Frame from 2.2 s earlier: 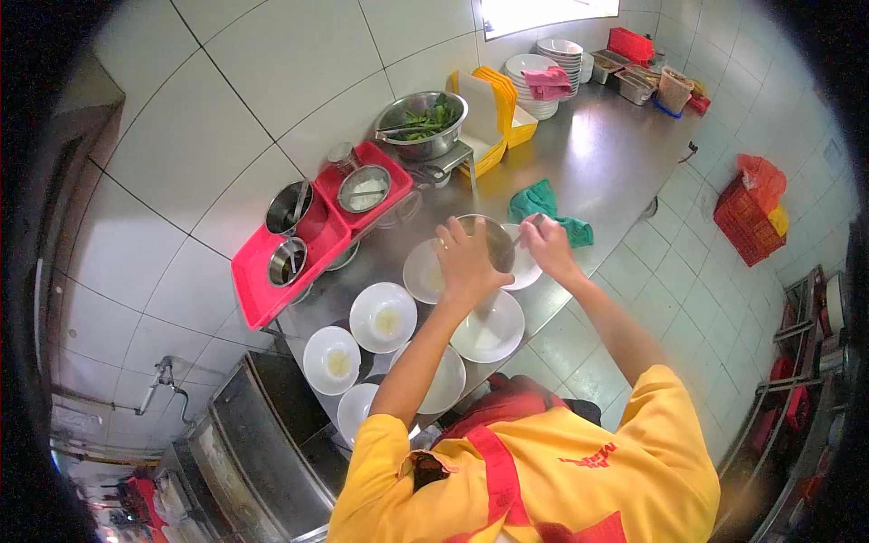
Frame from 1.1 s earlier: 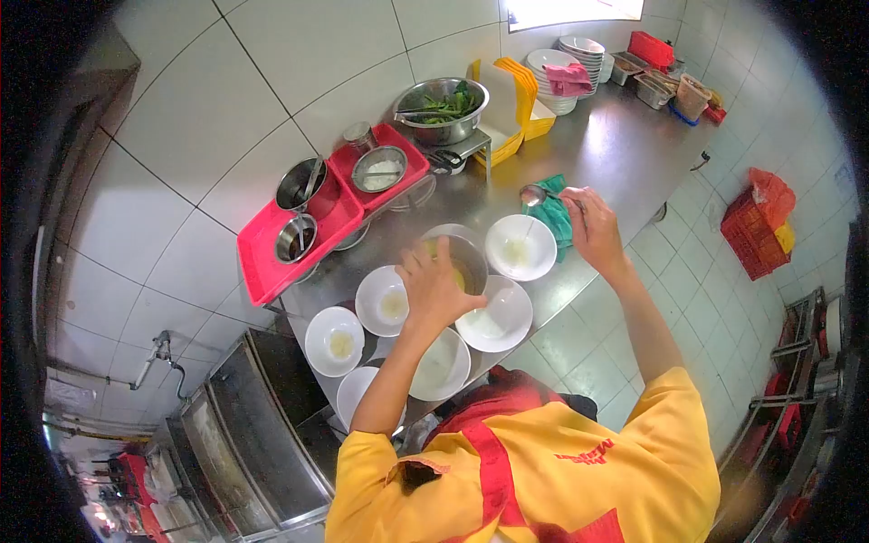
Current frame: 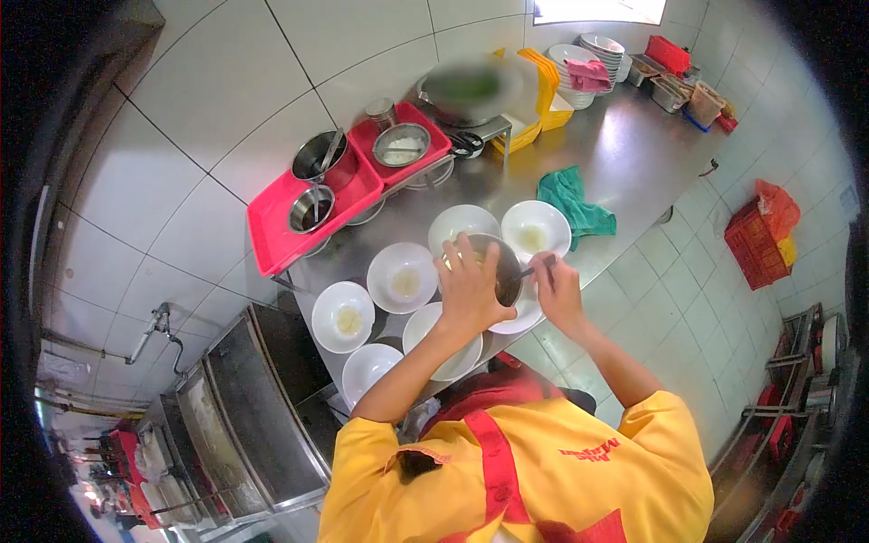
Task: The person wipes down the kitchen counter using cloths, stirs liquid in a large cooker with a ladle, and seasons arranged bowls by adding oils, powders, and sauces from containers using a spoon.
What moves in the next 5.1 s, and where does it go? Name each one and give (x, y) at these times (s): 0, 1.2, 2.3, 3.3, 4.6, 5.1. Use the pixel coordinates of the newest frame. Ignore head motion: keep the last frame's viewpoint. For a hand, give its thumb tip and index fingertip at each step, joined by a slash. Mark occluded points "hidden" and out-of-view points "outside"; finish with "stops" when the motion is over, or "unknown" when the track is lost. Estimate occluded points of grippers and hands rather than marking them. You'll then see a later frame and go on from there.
steel pot of yellow oil: (489, 270) (413, 309) (393, 334) (352, 369) (323, 424) (323, 428)
large steel spoon: (527, 271) (531, 287) (451, 309) (458, 327) (398, 348) (378, 348)
left hand: (505, 307)/(489, 243) (437, 342)/(396, 283) (421, 368)/(381, 315) (382, 392)/(325, 354) (357, 435)/(298, 417) (352, 437)/(296, 420)
right hand: (537, 262)/(535, 263) (543, 304)/(541, 297) (448, 290)/(447, 296) (470, 348)/(467, 342) (365, 343)/(370, 347) (382, 378)/(362, 380)

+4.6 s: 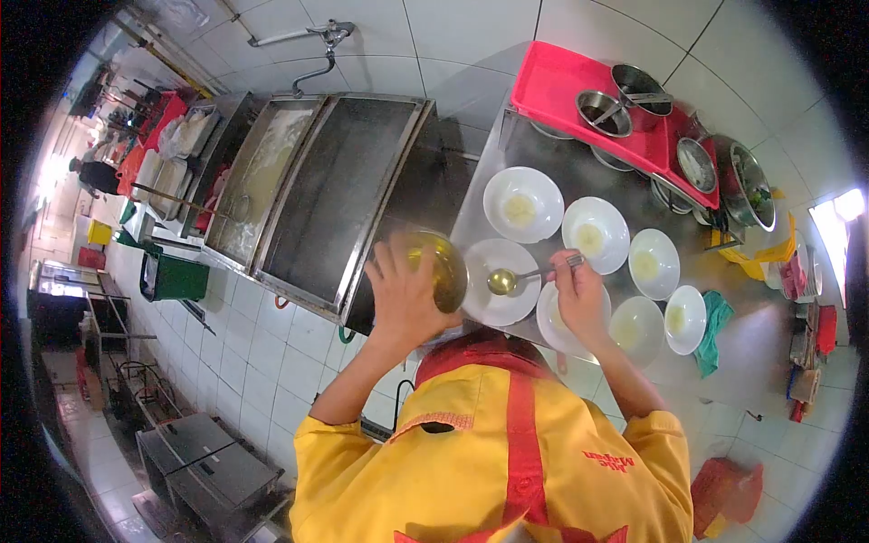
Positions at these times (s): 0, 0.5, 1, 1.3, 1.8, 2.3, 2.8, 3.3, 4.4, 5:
steel pot of yellow oil: (429, 271) (423, 273) (427, 269) (448, 265) (566, 230) (582, 32) (581, 60) (569, 66) stops
large steel spoon: (531, 274) (538, 265) (527, 276) (534, 269) (561, 260) (591, 61) stops
metal seasoning shaker: (693, 126) (693, 126) (693, 126) (693, 126) (693, 126) (693, 126) (693, 126) (691, 123) (602, 294) (555, 243)
left hand: (453, 314)/(425, 246) (446, 310)/(415, 245) (452, 306)/(420, 240) (466, 308)/(441, 236) (555, 278)/(572, 189) (591, 57)/outside (586, 82)/(579, 34) (711, 133)/(698, 108) (617, 315)/(605, 260) (551, 212)/(560, 225)
right hand: (558, 260)/(553, 264) (566, 312)/(563, 300) (558, 274)/(555, 274) (574, 270)/(570, 266) (603, 269)/(614, 252) (670, 418)/(669, 417) (660, 418)/(658, 419) (664, 398)/(663, 399) (566, 319)/(591, 294) (603, 311)/(632, 290)

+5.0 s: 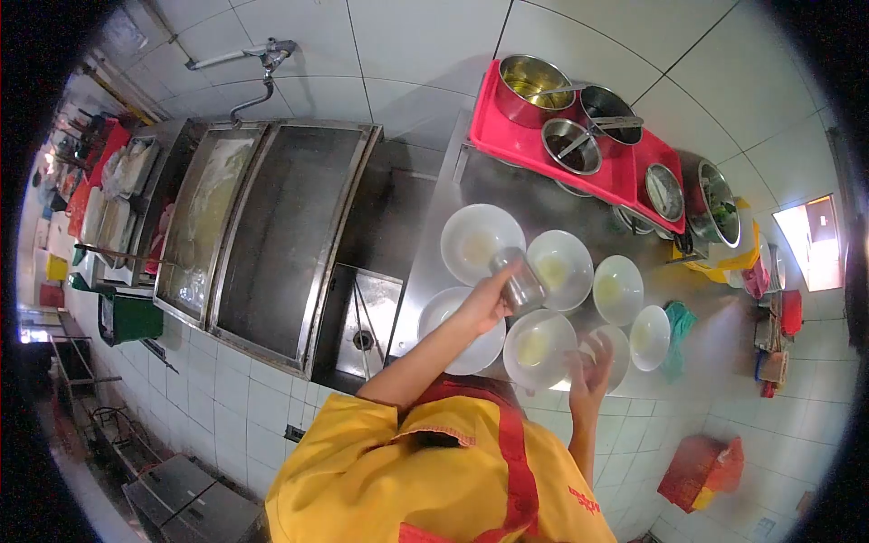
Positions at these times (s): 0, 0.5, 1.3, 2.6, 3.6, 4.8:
metal seasoning shaker: (517, 280) (503, 250) (574, 272) (630, 296) (639, 307) (614, 385)
left hand: (515, 261)/(524, 268) (479, 228)/(504, 234) (558, 243)/(580, 255) (626, 270)/(638, 281) (635, 282)/(645, 291) (619, 360)/(626, 375)
right hand: (572, 357)/(600, 332) (555, 330)/(597, 290) unknown

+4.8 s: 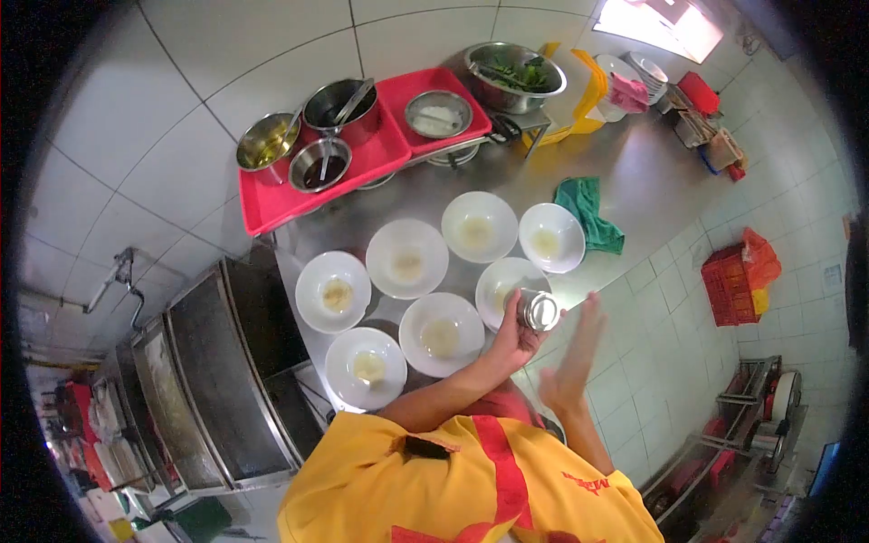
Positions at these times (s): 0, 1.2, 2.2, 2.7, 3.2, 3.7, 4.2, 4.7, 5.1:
metal seasoning shaker: (538, 311) (448, 344) (374, 372) (389, 176) (415, 61) (424, 79) stops
small steel bowl of white powder: (439, 115) (439, 115) (439, 115) (439, 115) (439, 115) (441, 115) (366, 205) (358, 403) (351, 406)
small steel spoon: (439, 119) (439, 119) (439, 119) (439, 119) (439, 119) (439, 119) (439, 119) (405, 284) (388, 398)
left hand: (516, 290)/(539, 294) (415, 332)/(442, 325) (344, 374)/(378, 360) (359, 142)/(386, 145) (437, 66)/(417, 53) (420, 110)/(419, 103) (336, 198)/(344, 179) (341, 405)/(335, 386) (339, 408)/(331, 389)
right hand: (536, 365)/(578, 302) (452, 422)/(472, 326) (392, 432)/(361, 376) (504, 341)/(532, 300) (574, 330)/(602, 307) (561, 318)/(584, 291) (471, 282)/(473, 263) (363, 406)/(359, 401) (369, 413)/(360, 409)

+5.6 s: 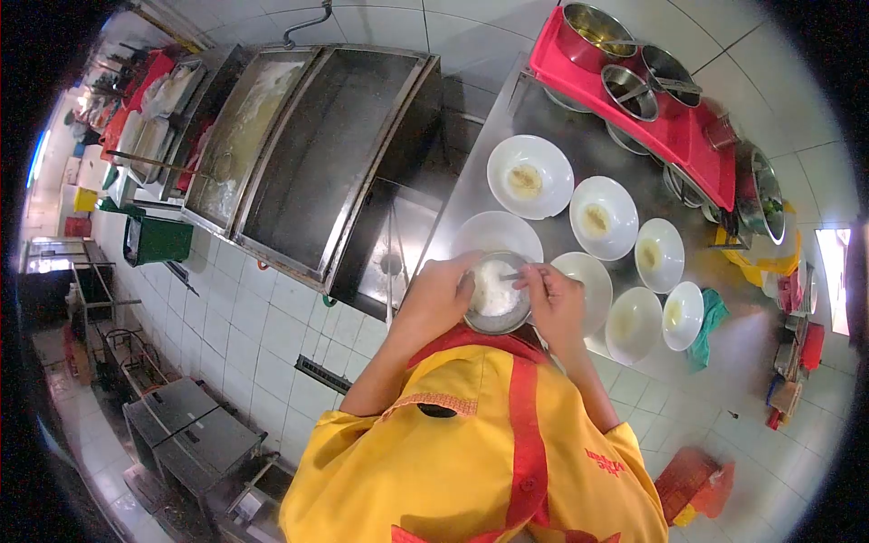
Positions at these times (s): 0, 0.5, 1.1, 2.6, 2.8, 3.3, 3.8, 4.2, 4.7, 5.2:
small steel bowl of white powder: (497, 292) (427, 277) (539, 296) (617, 326) (632, 338) (657, 304) (647, 284) (654, 287) (639, 279) (625, 267)
small steel spoon: (512, 277) (526, 256) (533, 290) (630, 342) (603, 334) (627, 308) (631, 282) (613, 277) (648, 270) (579, 253)
left hand: (469, 279)/(477, 253) (398, 269)/(407, 250) (515, 279)/(526, 257) (596, 300)/(605, 287) (612, 312)/(620, 301) (631, 276)/(639, 266) (619, 258)/(625, 244) (627, 261)/(634, 248) (607, 251)/(616, 241) (592, 241)/(599, 228)
right hand: (532, 270)/(526, 272) (549, 244)/(532, 253) (568, 285)/(560, 288) (670, 361)/(663, 358) (659, 352)/(651, 351) (682, 317)/(672, 315) (686, 292)/(680, 288) (666, 285)/(655, 286) (694, 281)/(689, 283) (635, 257)/(626, 258)

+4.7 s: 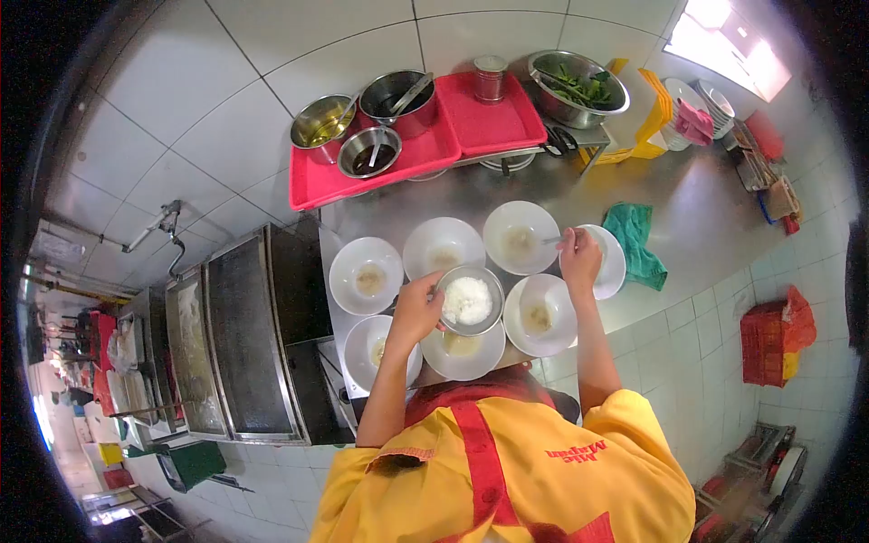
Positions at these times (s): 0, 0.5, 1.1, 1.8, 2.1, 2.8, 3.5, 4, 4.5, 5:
small steel bowl of white powder: (467, 300) (446, 303) (401, 322) (401, 328) (383, 336) (362, 346) (348, 349) (343, 354) (350, 353) (362, 346)
small steel spoon: (549, 242) (454, 293) (469, 250) (431, 304) (458, 257) (374, 319) (346, 325) (358, 309) (361, 306) (373, 324)
left hand: (442, 292)/(448, 275) (420, 298)/(423, 280) (375, 323)/(378, 304) (375, 327)/(376, 308) (358, 338)/(359, 319) (336, 350)/(335, 332) (325, 355)/(321, 337) (319, 362)/(316, 343) (324, 362)/(323, 343) (336, 352)/(338, 333)
right hand: (569, 228)/(569, 232) (465, 278)/(463, 283) (483, 231)/(485, 233) (434, 283)/(430, 291) (477, 239)/(472, 244) (378, 305)/(375, 311) (353, 310)/(352, 312) (368, 290)/(366, 296) (371, 282)/(369, 290) (383, 305)/(380, 313)

